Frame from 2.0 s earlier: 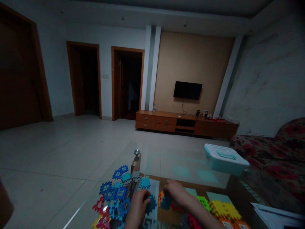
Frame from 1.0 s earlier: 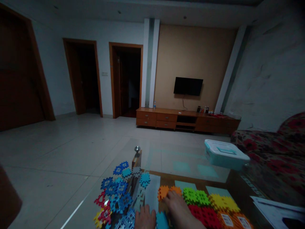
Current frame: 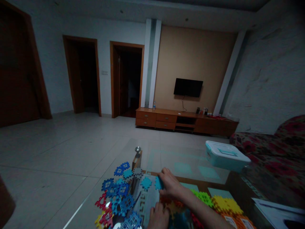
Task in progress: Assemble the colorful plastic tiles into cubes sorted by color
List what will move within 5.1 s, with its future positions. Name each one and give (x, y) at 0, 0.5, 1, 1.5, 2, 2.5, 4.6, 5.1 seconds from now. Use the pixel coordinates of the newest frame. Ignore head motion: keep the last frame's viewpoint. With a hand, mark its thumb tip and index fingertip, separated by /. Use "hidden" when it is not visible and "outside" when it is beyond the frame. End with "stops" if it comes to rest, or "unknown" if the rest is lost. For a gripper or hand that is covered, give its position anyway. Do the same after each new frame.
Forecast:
teal square tile: (158, 184) (174, 222) hidden hidden hidden hidden hidden hidden
teal square tile: (146, 183) (146, 183) (146, 183) (143, 183) (146, 182) (179, 219) (163, 224) (178, 213)
teal square tile: (127, 173) (127, 173) (127, 173) (127, 171) (136, 173) (172, 218) (154, 219) (169, 215)
left hand: (163, 217)/(169, 212) outside/(169, 213) (166, 219)/(168, 206) (130, 176)/(133, 169) (132, 178)/(136, 167) outside/(171, 208) (158, 224)/(157, 206) (169, 215)/(165, 203)
right hand: (161, 193)/(158, 181) (182, 225)/(174, 215) (179, 222)/(169, 208) (144, 191)/(146, 179) (148, 193)/(148, 179) (187, 223)/(175, 205) (162, 218)/(153, 211) (185, 224)/(173, 198)

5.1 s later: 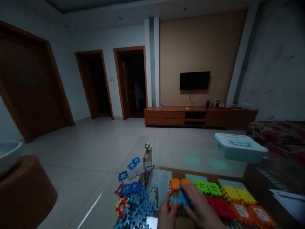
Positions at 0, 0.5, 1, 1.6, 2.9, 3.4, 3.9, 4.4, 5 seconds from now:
teal square tile: (184, 198) (185, 202) (186, 206) (184, 203) (191, 203) stops
blue square window tile: hidden hidden hidden (146, 209) (146, 209) (144, 207) (178, 227) outside outside
blue square window tile: hidden hidden hidden hidden (136, 193) (135, 199) (162, 213) (176, 228) hidden
left hand: (176, 200)/(173, 191) (170, 222)/(169, 196) (169, 215)/(169, 194) (167, 213)/(168, 194) (135, 193)/(129, 189) (136, 199)/(130, 194) (161, 224)/(160, 209) outside outside/(144, 216)

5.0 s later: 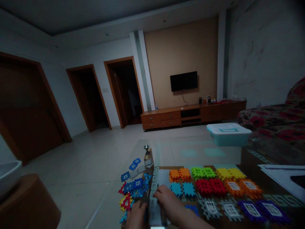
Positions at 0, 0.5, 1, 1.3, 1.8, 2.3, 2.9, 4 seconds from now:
blue square window tile: (145, 180) (140, 181) (146, 184) (170, 184) (190, 211) (189, 212) (182, 211) hidden
left hand: (141, 224)/(148, 209) outside/(154, 214) outside/(154, 212) outside/(169, 206) outside/(182, 203) (178, 228)/(182, 201) (172, 213)/(173, 190) (130, 203)/(130, 196)
right hand: (159, 201)/(153, 200) (147, 196)/(143, 184) (151, 194)/(150, 188) (172, 185)/(168, 179) (192, 205)/(186, 205) (195, 225)/(183, 204) (187, 218)/(177, 203) (140, 185)/(134, 184)

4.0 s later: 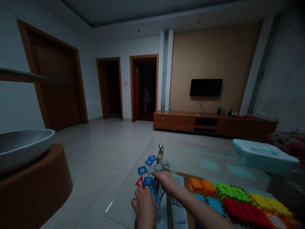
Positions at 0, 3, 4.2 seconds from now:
blue square window tile: hidden (162, 174) (202, 220)
left hand: (149, 197)/(149, 190) (169, 182)/(166, 173) outside/(204, 215)
right hand: (159, 181)/(152, 179) outside/(208, 217) outside/(207, 215)

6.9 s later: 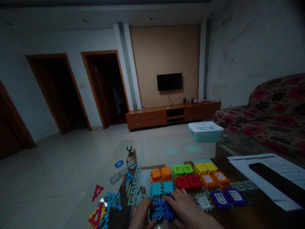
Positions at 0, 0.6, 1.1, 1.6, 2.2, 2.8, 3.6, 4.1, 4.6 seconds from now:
blue square window tile: (119, 163) (119, 163) (119, 167) (134, 178) (169, 205) (169, 205) hidden hidden hidden
light blue triangle tile: (130, 178) (130, 178) (130, 178) (130, 178) (130, 178) (130, 178) (126, 180) (143, 161) (143, 161)
left hand: (150, 226)/(156, 207) (143, 211)/(146, 199) unknown
right hand: (176, 224)/(163, 201) (134, 173)/(130, 166) (117, 167)/(119, 164) unknown

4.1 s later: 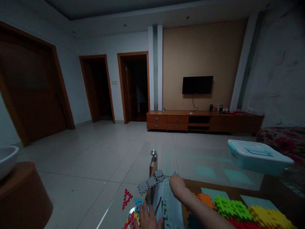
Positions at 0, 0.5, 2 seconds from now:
grey square tile: (159, 176) (158, 177) (173, 195)
right hand: (167, 185)/(167, 183) (162, 186)/(157, 174) (181, 209)/(172, 195)

